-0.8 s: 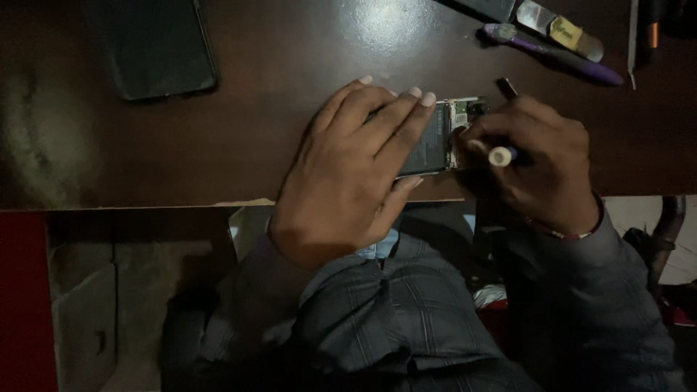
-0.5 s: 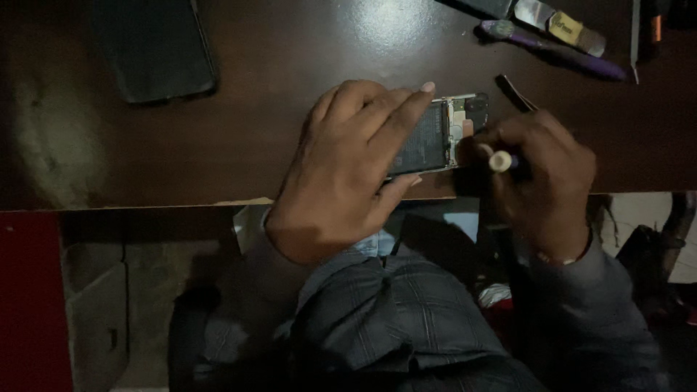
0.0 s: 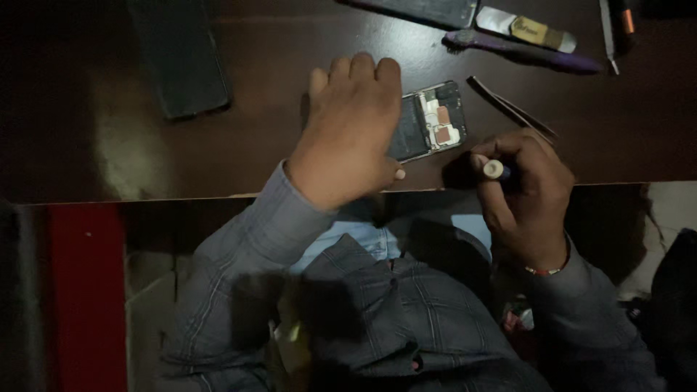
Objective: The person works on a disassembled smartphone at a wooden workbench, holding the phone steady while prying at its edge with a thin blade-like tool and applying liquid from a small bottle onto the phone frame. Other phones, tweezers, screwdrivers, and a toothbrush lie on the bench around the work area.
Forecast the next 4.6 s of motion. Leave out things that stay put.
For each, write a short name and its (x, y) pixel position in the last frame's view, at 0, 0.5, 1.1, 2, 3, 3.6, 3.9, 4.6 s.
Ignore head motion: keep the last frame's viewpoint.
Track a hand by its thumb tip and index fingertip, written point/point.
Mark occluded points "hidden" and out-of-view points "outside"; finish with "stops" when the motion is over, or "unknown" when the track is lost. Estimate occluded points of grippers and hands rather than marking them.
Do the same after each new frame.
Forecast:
disassembled smartphone with exposed battery: (407, 126) (412, 137) (461, 231) (468, 251) (477, 265) (489, 272) (490, 272) (486, 266)
blue screwdriver with white cap: (493, 170) (517, 170) (541, 239) (547, 293) (568, 320) (617, 299) (604, 298) (590, 283)
left hand: (395, 168)/(388, 94) (417, 165)/(393, 122) (463, 259)/(445, 225) (472, 298)/(448, 268) (485, 304)/(460, 291) (485, 317)/(462, 292) (483, 314)/(460, 291) (486, 309)/(470, 280)
right hand: (483, 161)/(487, 157) (492, 162)/(496, 158) (480, 217)/(496, 207) (490, 269)/(499, 237) (506, 275)/(517, 247) (537, 279)/(542, 251) (524, 274)/(536, 245) (519, 262)/(535, 237)

